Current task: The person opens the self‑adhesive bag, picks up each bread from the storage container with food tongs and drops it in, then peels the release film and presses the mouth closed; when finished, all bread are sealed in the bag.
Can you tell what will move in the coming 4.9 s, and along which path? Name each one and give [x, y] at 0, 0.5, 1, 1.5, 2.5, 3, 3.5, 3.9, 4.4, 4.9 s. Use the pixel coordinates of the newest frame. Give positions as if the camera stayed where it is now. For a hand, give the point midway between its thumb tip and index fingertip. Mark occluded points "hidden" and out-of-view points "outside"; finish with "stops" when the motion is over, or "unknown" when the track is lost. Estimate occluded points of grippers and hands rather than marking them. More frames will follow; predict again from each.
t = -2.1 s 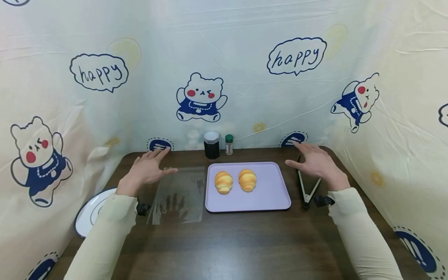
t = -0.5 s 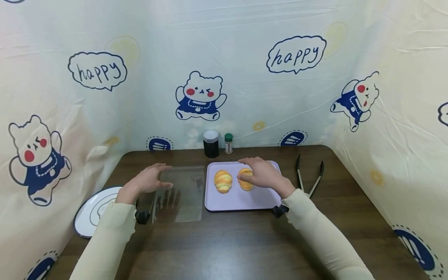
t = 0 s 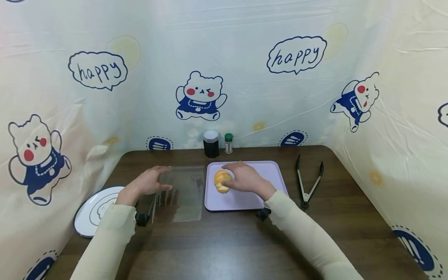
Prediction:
left hand: [165, 178] [163, 181] [161, 183] [161, 187] [163, 189] [163, 191] [163, 190] [161, 191] [162, 188] [161, 183]
right hand: [216, 176] [199, 183] [192, 189] [192, 196] [193, 196] [193, 197] [192, 196] [192, 196] [190, 196] [195, 188]

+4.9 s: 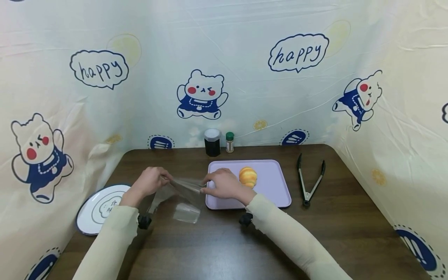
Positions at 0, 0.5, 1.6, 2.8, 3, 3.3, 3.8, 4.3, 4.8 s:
clear plastic self-adhesive bag: [181, 194] [183, 191] [195, 185] [195, 188] [197, 189] stops
left hand: [162, 181] [167, 174] [182, 176] [200, 173] [207, 172] [209, 175] stops
right hand: [196, 187] [208, 179] [207, 178] [209, 172] [209, 173] [210, 175] stops

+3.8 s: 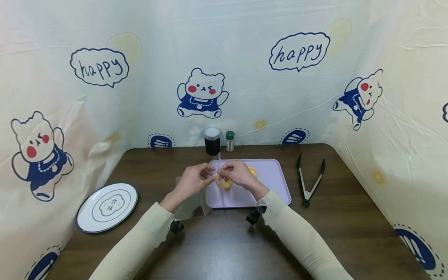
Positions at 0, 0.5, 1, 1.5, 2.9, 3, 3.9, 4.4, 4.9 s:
clear plastic self-adhesive bag: [199, 187] [199, 187] [200, 187] [199, 188] [200, 188] [200, 188] [195, 183] [192, 181] [187, 165]
left hand: [208, 175] [207, 175] [209, 176] [206, 176] [213, 188] [211, 186] [201, 173] [190, 176] [177, 155]
right hand: [212, 173] [213, 174] [211, 175] [213, 174] [215, 171] [216, 171] [212, 164] stops

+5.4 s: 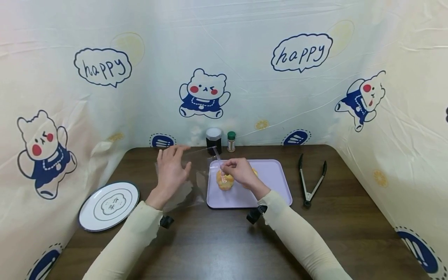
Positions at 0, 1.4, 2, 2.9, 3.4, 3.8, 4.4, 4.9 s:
clear plastic self-adhesive bag: [190, 173] [194, 181] [195, 182] [193, 173] [194, 177] [195, 177] [195, 182] [195, 182]
left hand: [183, 155] [205, 175] [201, 179] [196, 174] [196, 176] [192, 173] [198, 178] [198, 178]

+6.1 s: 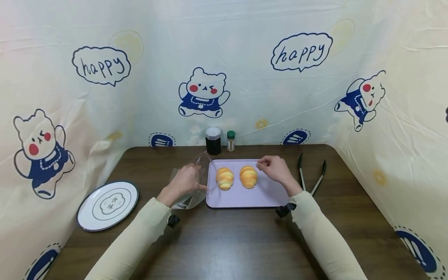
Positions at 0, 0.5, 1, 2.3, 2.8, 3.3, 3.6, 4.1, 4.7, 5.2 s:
black-tipped metal food tongs: [311, 180] [311, 180] [311, 180] [313, 175] [313, 174] [300, 167] [286, 168] [267, 172] [253, 176] [252, 176]
left hand: [195, 189] [196, 185] [196, 179] [196, 179] [196, 181] [195, 183] [193, 189] [193, 185] [193, 180] [195, 179]
right hand: [251, 165] [280, 168] [303, 176] [310, 182] [311, 178] [300, 171] [287, 170] [266, 173] [251, 177] [248, 177]

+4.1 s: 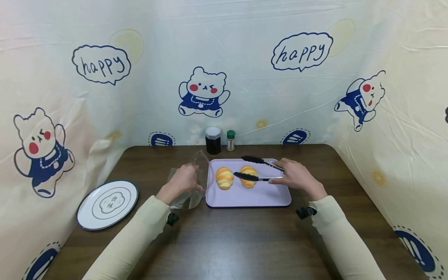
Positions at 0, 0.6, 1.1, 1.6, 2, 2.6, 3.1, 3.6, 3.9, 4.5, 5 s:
clear plastic self-adhesive bag: [190, 182] [190, 183] [190, 182] [190, 183] [190, 183] [189, 185] [187, 184] [187, 186] [186, 186] [180, 180] [180, 182]
black-tipped metal food tongs: [267, 172] [253, 176] [253, 175] [254, 169] [253, 161] [239, 164] [243, 169] [239, 169] [238, 168] [240, 176] [241, 184]
golden croissant-shaped bread: [224, 178] [224, 178] [224, 177] [224, 168] [221, 157] [206, 163] [212, 171] [209, 170] [207, 169] [211, 180] [213, 189]
right hand: [266, 173] [251, 176] [248, 176] [253, 171] [253, 164] [241, 166] [243, 171] [239, 170] [238, 170] [238, 178] [240, 185]

